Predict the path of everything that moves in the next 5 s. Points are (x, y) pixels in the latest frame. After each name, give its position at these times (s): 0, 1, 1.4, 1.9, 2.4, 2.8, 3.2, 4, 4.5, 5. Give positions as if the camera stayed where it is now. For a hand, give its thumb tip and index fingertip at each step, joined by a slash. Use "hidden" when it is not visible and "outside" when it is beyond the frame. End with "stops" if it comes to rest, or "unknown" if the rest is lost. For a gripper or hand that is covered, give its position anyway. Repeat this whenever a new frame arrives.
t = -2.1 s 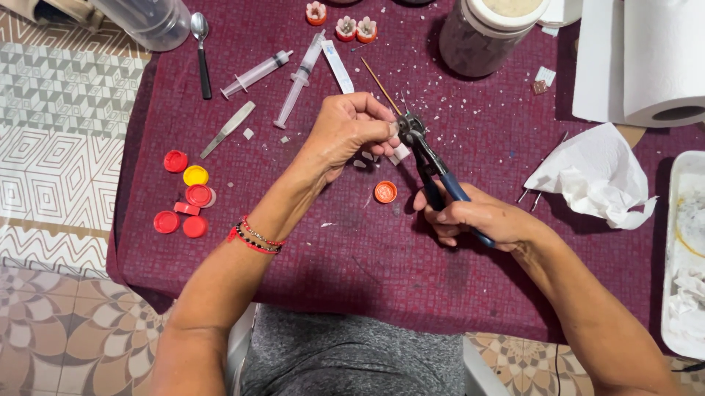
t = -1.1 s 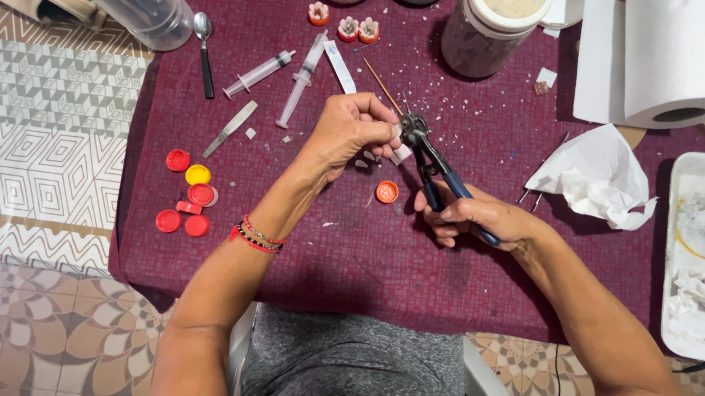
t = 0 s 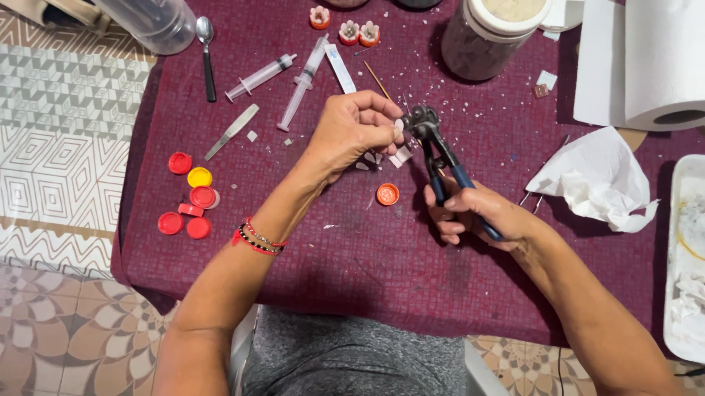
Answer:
blue-handled tile nippers: (441, 156) (449, 146) (455, 140) (461, 135) (452, 145) (443, 153) (437, 161) (435, 160) (440, 159) (460, 134)
pale pink square tile: hidden (381, 142) (381, 142) (382, 144) (393, 115) (398, 114) (400, 121) (399, 125) (395, 125) (380, 94)
left hand: (397, 135)/(401, 115) (378, 110)/(373, 115) (375, 150)/(367, 140) (390, 138)/(380, 132) (396, 119)/(393, 93) (397, 121)/(404, 105) (402, 129)/(411, 108) (402, 132)/(409, 114) (397, 129)/(405, 109) (381, 91)/(376, 84)
right hand: (445, 208)/(429, 203) (457, 201)/(434, 194) (459, 196)/(440, 185) (457, 195)/(443, 180) (451, 202)/(437, 192) (445, 212)/(435, 206) (442, 214)/(444, 215) (439, 215)/(439, 211) (443, 206)/(440, 203) (464, 195)/(445, 183)

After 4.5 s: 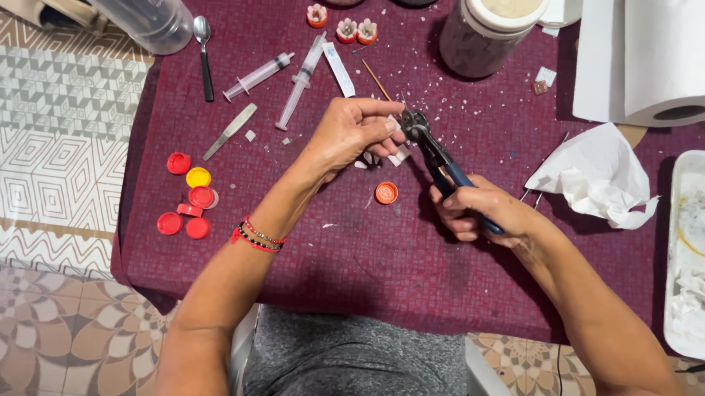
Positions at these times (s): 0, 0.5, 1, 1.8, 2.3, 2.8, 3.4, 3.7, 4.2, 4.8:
blue-handled tile nippers: (438, 157) (459, 133) (446, 145) (435, 159) stops
pale pink square tile: (393, 124) (377, 93) (396, 110) (394, 126) stops
left hand: (395, 128)/(403, 108) (379, 90)/(373, 83) (395, 112)/(396, 101) (395, 125)/(400, 117) (393, 129)/(398, 122) (392, 132)/(397, 125) (395, 129)/(397, 117) stops
right hand: (442, 204)/(439, 202) (463, 193)/(443, 182) (450, 203)/(434, 192) (446, 218)/(430, 206) (445, 219)/(431, 210) (439, 216)/(437, 212) (454, 216)/(430, 208) (457, 219)/(425, 207) (453, 219)/(429, 209) (457, 215)/(420, 207)

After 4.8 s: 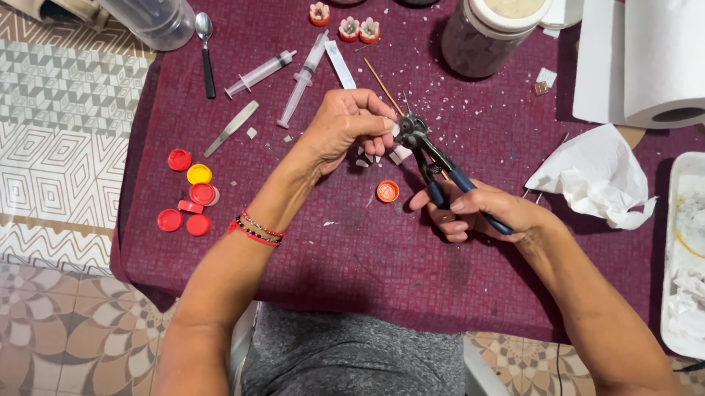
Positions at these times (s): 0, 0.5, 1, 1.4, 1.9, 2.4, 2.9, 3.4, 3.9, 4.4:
blue-handled tile nippers: (435, 162) (434, 161) (448, 149) (454, 142) (437, 156) stops
left hand: (393, 126)/(394, 117) (393, 124)/(395, 118) (398, 128)/(395, 120) (397, 122)/(405, 105) (402, 130)/(413, 110) stops
right hand: (457, 214)/(421, 205) (457, 214)/(416, 204) (456, 201)/(433, 193) (454, 195)/(434, 185) (444, 210)/(432, 206) (443, 213)/(432, 208) (439, 212)/(431, 206) (437, 213)/(433, 207) (441, 212)/(438, 208) (445, 215)/(431, 203)

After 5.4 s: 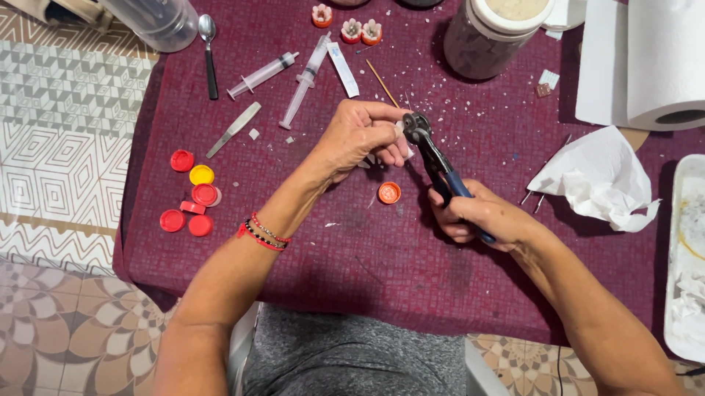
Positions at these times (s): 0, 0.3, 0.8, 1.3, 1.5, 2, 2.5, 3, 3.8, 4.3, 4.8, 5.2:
blue-handled tile nippers: (436, 160) (437, 159) (446, 153) (439, 159) (439, 159) (436, 160) (434, 162) (434, 162) (440, 157) (438, 159) (442, 155) (448, 150)
left hand: (399, 136)/(415, 115) (398, 135)/(416, 114) (398, 123)/(401, 109) (403, 130)/(411, 113) (402, 131)/(412, 116) (400, 132)/(411, 118) (400, 134)/(408, 122) (396, 136)/(408, 123) (397, 127)/(407, 113) (398, 131)/(413, 112) (392, 142)/(412, 109) (394, 132)/(403, 104)
right hand: (440, 217)/(435, 206) (440, 215)/(435, 204) (453, 208)/(436, 197) (451, 219)/(431, 205) (448, 219)/(431, 207) (441, 217)/(434, 210) (436, 215)/(440, 213) (439, 214)/(439, 208) (451, 214)/(433, 203) (453, 218)/(431, 206) (455, 203)/(429, 197) (460, 201)/(435, 191)

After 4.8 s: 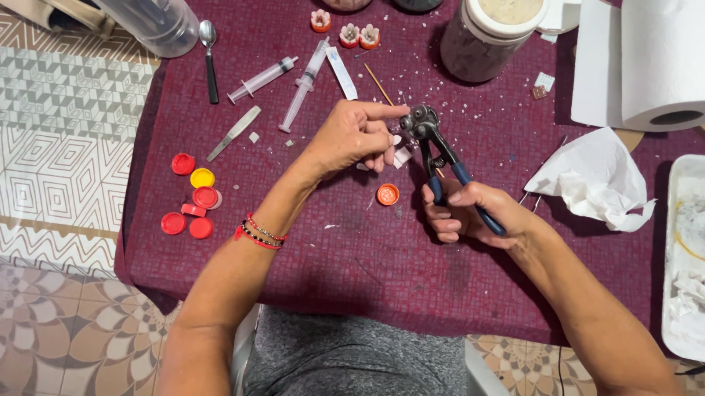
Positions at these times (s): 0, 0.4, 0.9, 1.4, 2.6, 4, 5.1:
left hand: (390, 144)/(409, 111) (391, 134)/(400, 107) (393, 132)/(406, 120) (392, 135)/(404, 124) (392, 134)/(396, 126) (392, 141)/(398, 133) (393, 110)/(398, 97)
right hand: (452, 204)/(426, 198) (457, 201)/(433, 192) (450, 219)/(430, 208) (441, 218)/(428, 210) (454, 222)/(427, 212) (448, 213)/(428, 212) (457, 196)/(427, 193)

